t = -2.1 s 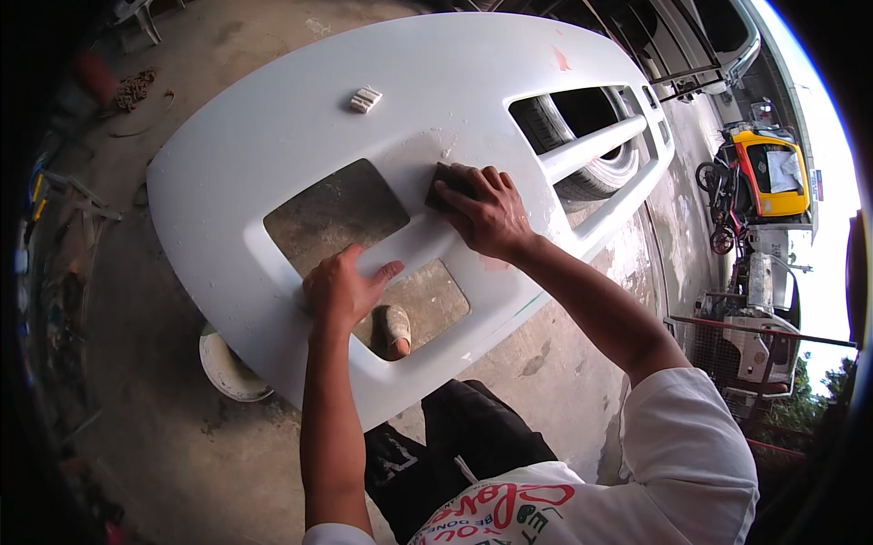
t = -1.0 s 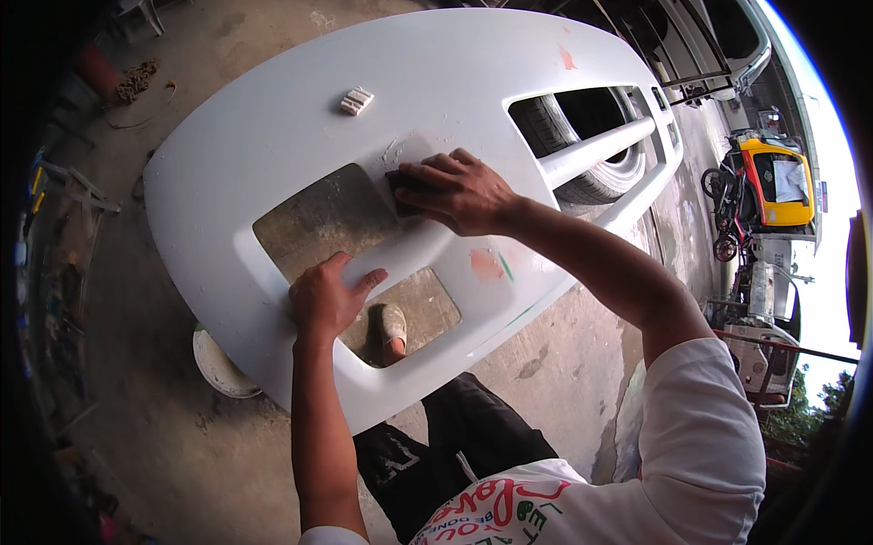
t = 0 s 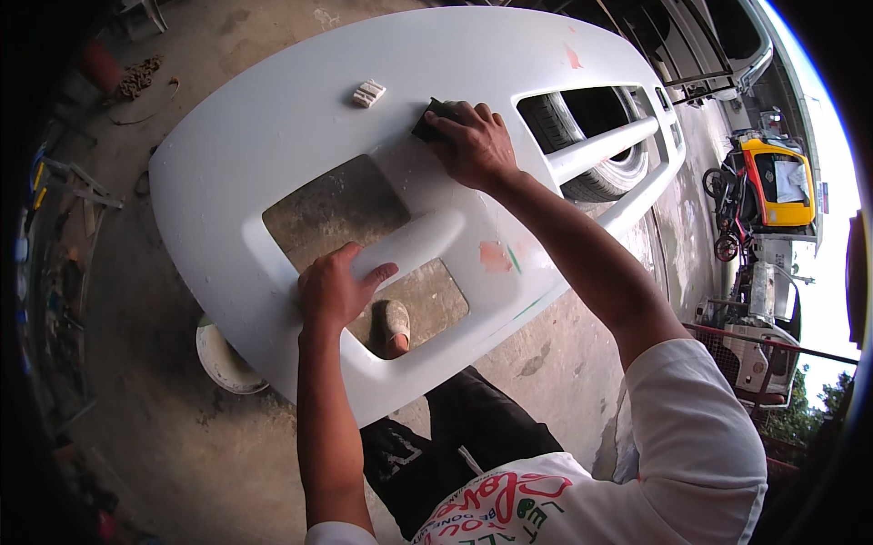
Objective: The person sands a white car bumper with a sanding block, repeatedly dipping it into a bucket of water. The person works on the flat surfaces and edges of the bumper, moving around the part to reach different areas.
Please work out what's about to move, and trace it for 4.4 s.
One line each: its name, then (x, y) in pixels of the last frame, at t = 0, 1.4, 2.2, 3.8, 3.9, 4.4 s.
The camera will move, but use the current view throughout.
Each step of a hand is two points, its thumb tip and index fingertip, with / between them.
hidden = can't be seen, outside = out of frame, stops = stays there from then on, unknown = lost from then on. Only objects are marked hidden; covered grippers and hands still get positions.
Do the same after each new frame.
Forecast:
black sanding block: (435, 121) (456, 169) (492, 282) (482, 268) (494, 284) (486, 226)
left hand: (394, 267)/(357, 258) (462, 350)/(424, 335) (463, 348)/(425, 349) stops
right hand: (434, 140)/(428, 116) (463, 194)/(450, 168) (503, 298)/(487, 287) (498, 278)/(484, 264) (506, 290)/(491, 280) (502, 262)/(490, 245)

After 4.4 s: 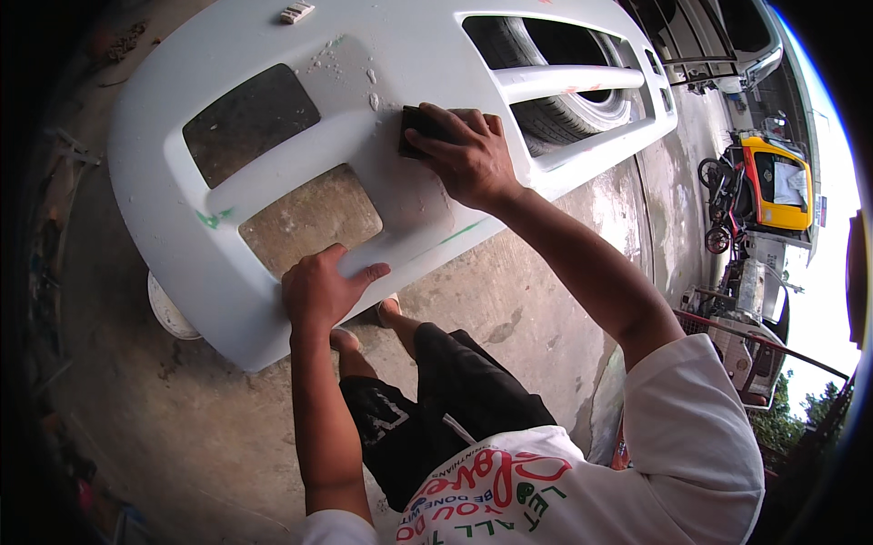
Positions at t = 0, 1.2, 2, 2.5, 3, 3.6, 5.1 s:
black sanding block: (416, 132) (432, 184) (424, 193) (401, 64) (542, 220) (518, 222) (526, 269)
left hand: (386, 270)/(345, 271) (383, 272)/(346, 273) (382, 268)/(341, 273) (382, 268)/(345, 271) (419, 209)/(385, 158) (452, 194)/(461, 143) (266, 73)/(236, 39)
right hand: (436, 176)/(420, 153) (460, 205)/(435, 198) (440, 196)/(418, 191) (407, 109)/(391, 95) (528, 245)/(540, 208) (508, 251)/(516, 212) (552, 259)/(526, 231)

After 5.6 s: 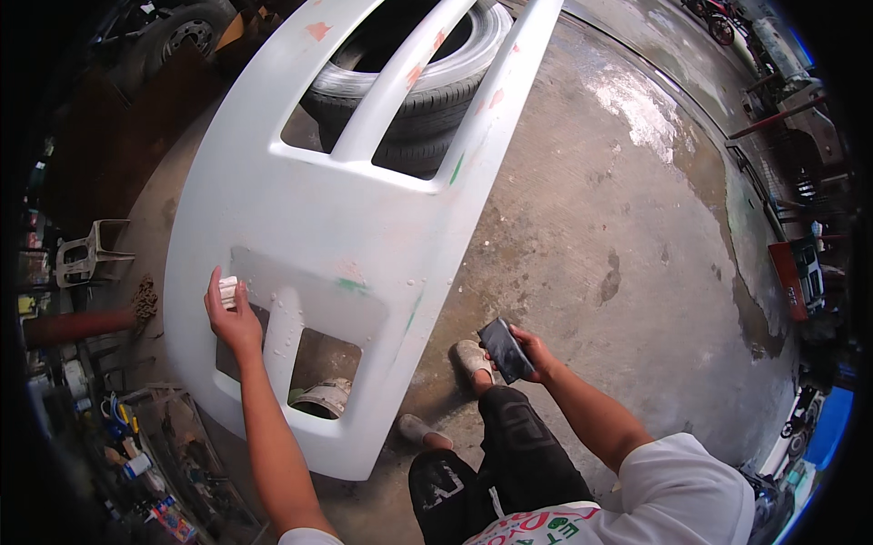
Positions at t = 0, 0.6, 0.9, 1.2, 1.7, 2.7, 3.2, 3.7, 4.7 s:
black sanding block: (506, 350) (377, 464) (340, 439) (365, 426) (437, 379) (568, 275) (601, 131) (384, 26) (317, 63)
small white soap bar: (229, 290) outside outside (385, 535) (407, 505) (530, 341) hidden hidden (361, 72)
white water bucket: (322, 401) (322, 401) (322, 401) (341, 419) (440, 421) (563, 102) stops
left hand: (234, 286)/(216, 270) outside/(349, 541) outside (382, 532)/(388, 527) (399, 499)/(407, 495) (512, 337)/(524, 339) (566, 132)/(589, 134) outside (352, 79)/(345, 80)
right hand: (510, 325)/(486, 338) (387, 469)/(368, 461) (346, 444)/(336, 439) (373, 434)/(372, 425) (465, 388)/(463, 378) (562, 284)/(567, 266) (598, 157)/(579, 119) outside (317, 64)/(301, 67)

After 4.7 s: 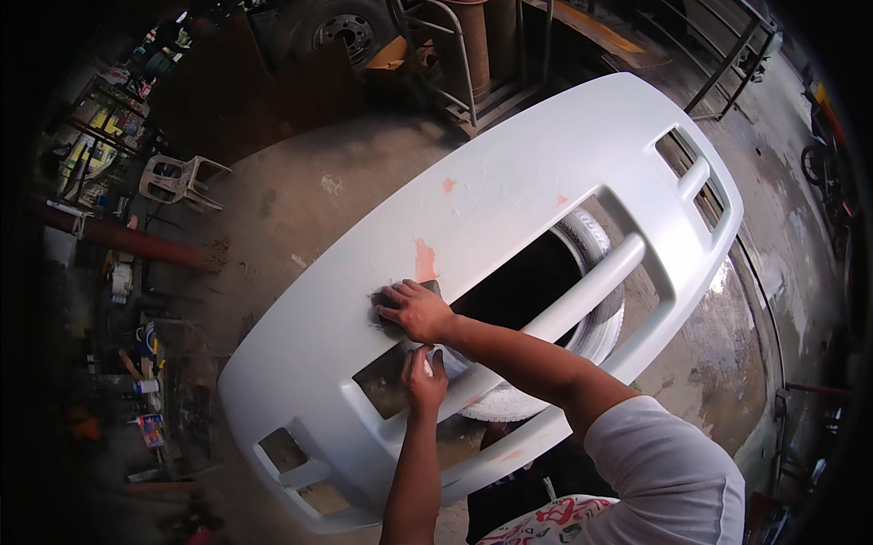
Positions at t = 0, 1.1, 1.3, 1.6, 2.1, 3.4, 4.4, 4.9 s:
black sanding block: (402, 302) (400, 305) (405, 291) (405, 306) (421, 255) (377, 322) (418, 225) (369, 316)
small white soap bar: (428, 364) (442, 378) (444, 373) (437, 373) hidden hidden hidden hidden
left hand: (422, 352)/(416, 349) (451, 367)/(442, 361) (453, 363)/(444, 356) (447, 363)/(436, 354) (452, 363)/(443, 353) (450, 365)/(445, 354) (460, 357)/(449, 351) (457, 354)/(444, 347)
right hand: (400, 309)/(386, 294) (421, 297)/(399, 281) (426, 291)/(409, 267) (425, 303)/(406, 278) (433, 277)/(415, 255) (393, 320)/(376, 303) (422, 255)/(409, 236) (389, 307)/(372, 287)

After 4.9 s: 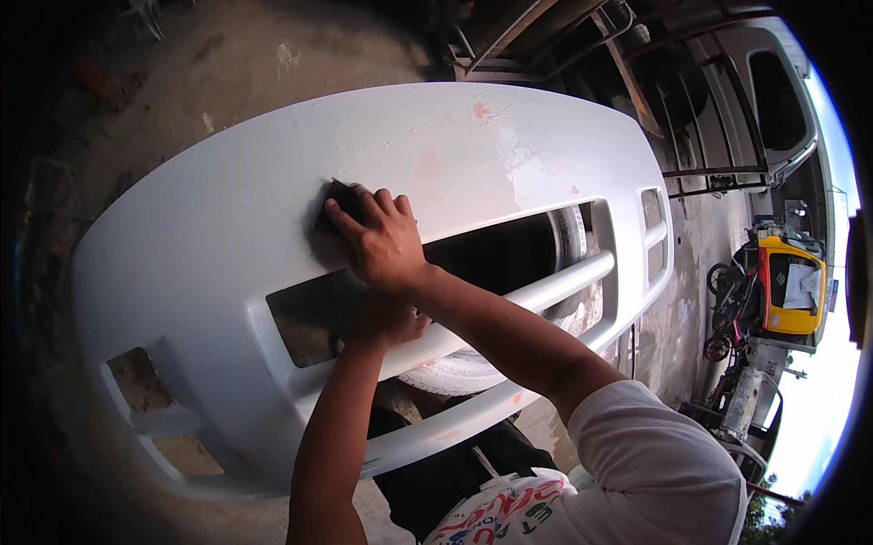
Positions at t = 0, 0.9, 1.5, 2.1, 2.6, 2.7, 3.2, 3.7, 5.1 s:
black sanding block: (340, 206) (416, 129) (488, 103) (509, 100) (516, 97) (470, 106) (496, 95) (427, 128) (481, 110)
small white soap bar: hidden (404, 313) (412, 309) (421, 306) (419, 311) (412, 311) (416, 309) (400, 311) (410, 308)
left hand: (434, 295)/(419, 280) (426, 308)/(415, 294) (429, 308)/(419, 295) (435, 305)/(423, 294) (437, 306)/(424, 295) (436, 304)/(422, 294) (434, 307)/(421, 295) (426, 308)/(412, 297) (434, 307)/(420, 295)
right hand: (372, 204)/(362, 169) (415, 160)/(410, 135) (470, 120)/(473, 102) (498, 114)/(502, 97) (496, 104)/(500, 87) (485, 109)/(488, 91) (473, 111)/(476, 90) (457, 128)/(452, 107) (480, 126)/(481, 105)

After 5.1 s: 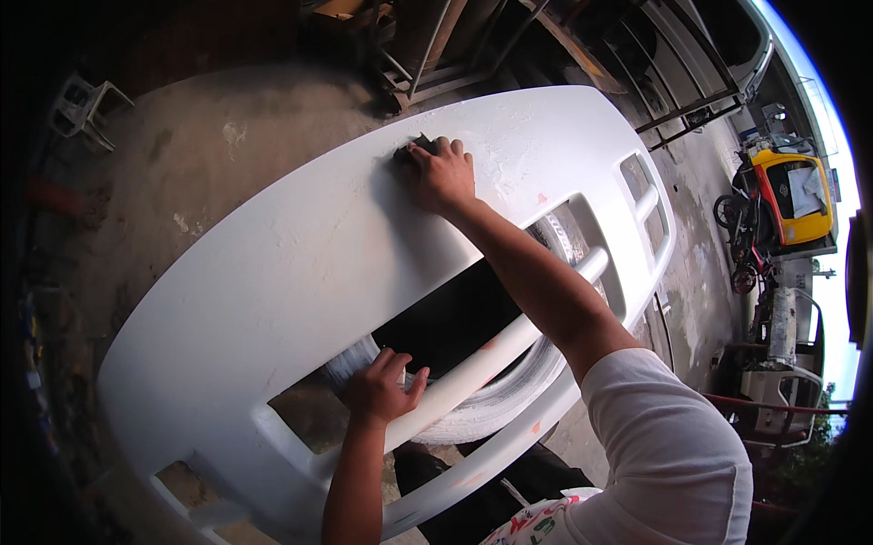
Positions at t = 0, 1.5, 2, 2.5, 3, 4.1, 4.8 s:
black sanding block: (415, 153) (477, 185) (435, 225) (338, 230) (513, 214) (532, 211) (569, 168)
small white soap bar: (402, 377) (395, 378) (409, 371) (395, 376) (380, 381) (381, 380) (404, 374)
left hand: (425, 370)/(409, 362) (415, 374)/(400, 364) (426, 369)/(409, 357) (423, 371)/(409, 362) (405, 371)/(396, 365) (402, 366)/(391, 360) (422, 367)/(412, 361)
right hand: (418, 171)/(414, 147) (423, 218)/(412, 204) (415, 273)/(396, 246) (348, 243)/(332, 221) (518, 222)/(519, 199) (530, 222)/(530, 198) (557, 179)/(559, 163)

